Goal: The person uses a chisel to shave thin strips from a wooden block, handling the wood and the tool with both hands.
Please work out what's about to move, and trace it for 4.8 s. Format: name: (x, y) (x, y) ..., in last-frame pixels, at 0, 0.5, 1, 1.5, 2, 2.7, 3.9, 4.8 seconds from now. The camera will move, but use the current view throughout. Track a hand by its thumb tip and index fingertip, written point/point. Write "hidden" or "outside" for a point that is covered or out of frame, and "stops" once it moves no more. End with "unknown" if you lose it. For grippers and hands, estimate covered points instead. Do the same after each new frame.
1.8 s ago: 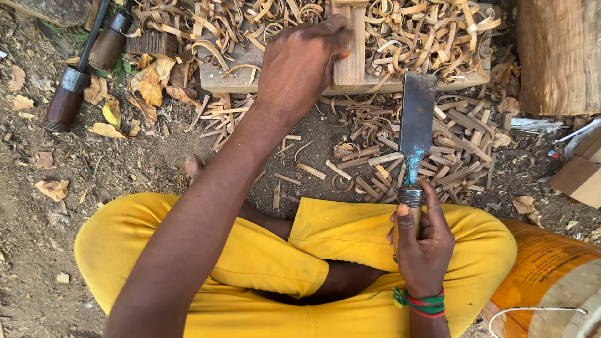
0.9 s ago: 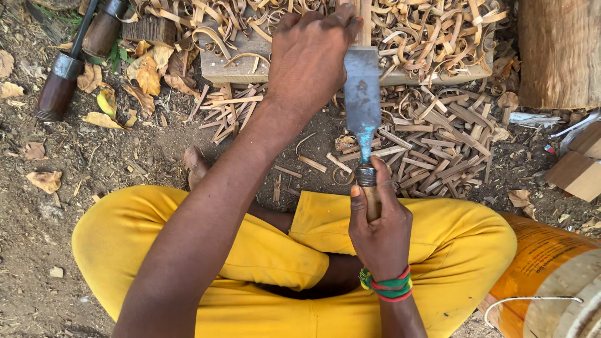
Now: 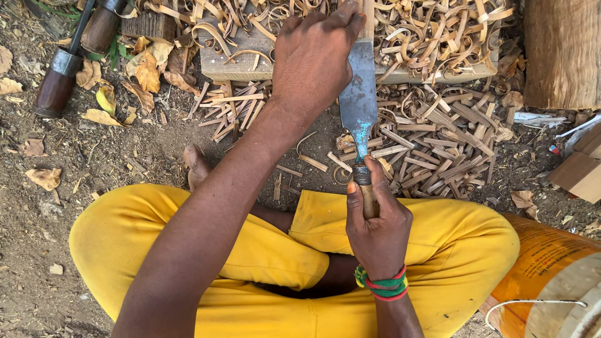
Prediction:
wide flat chisel with wooden handle: (361, 131) (361, 131) (358, 102) (355, 82) (402, 127) (358, 133) (358, 130) (415, 118)
left hand: (330, 49)/(356, 18) (329, 47)/(356, 19) (398, 139)/(435, 136) (401, 98)/(420, 98) (281, 50)/(312, 19) (326, 58)/(363, 27) (357, 143)/(361, 112) (299, 62)/(322, 32)
right hand: (352, 183)/(369, 158) (352, 183)/(369, 156) (350, 191)/(358, 165) (342, 138)/(355, 103) (372, 188)/(397, 155) (350, 186)/(367, 161) (349, 205)/(368, 171) (386, 178)/(405, 147)

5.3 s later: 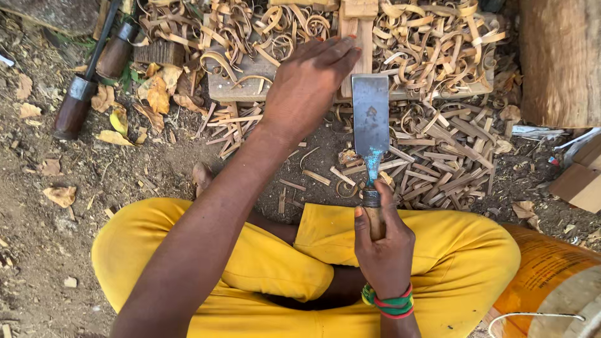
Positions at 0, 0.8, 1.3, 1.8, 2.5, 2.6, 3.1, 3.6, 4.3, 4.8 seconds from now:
wide flat chisel with wooden handle: (373, 157) (370, 147) (371, 139) (363, 106) (376, 156) (375, 155) (371, 155) (410, 163) (504, 166) (479, 159)
small thin wooden strip: (359, 43) (356, 39) (357, 38) hidden hidden hidden (349, 40) (347, 120) hidden hidden
left hand: (330, 76)/(353, 53) (323, 67)/(351, 40) (361, 130)/(360, 103) (330, 102)/(351, 59) (335, 75)/(356, 54) (343, 76)/(353, 58) (351, 65)/(352, 52) (340, 118)/(345, 113) (357, 153)/(366, 151) (349, 180)/(360, 168)
right hand: (358, 209)/(377, 181) (360, 199)/(376, 172) (359, 199)/(370, 165) (352, 164)/(368, 129) (362, 204)/(379, 180) (360, 205)/(377, 181) (356, 205)/(374, 179) (399, 210)/(410, 183) (472, 209)/(496, 191) (452, 204)/(481, 187)

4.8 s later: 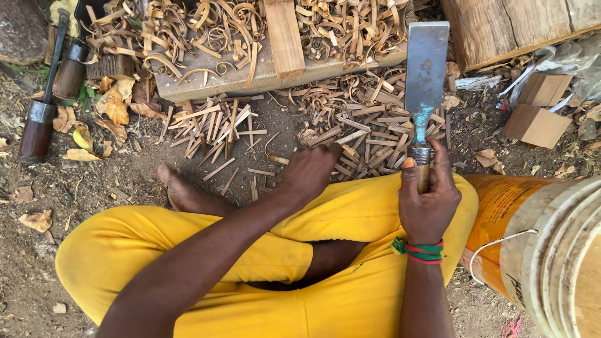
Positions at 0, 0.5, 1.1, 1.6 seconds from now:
left hand: (318, 164)/(327, 151) (321, 152)/(331, 147) (312, 135)/(319, 136) (305, 150)/(319, 144)

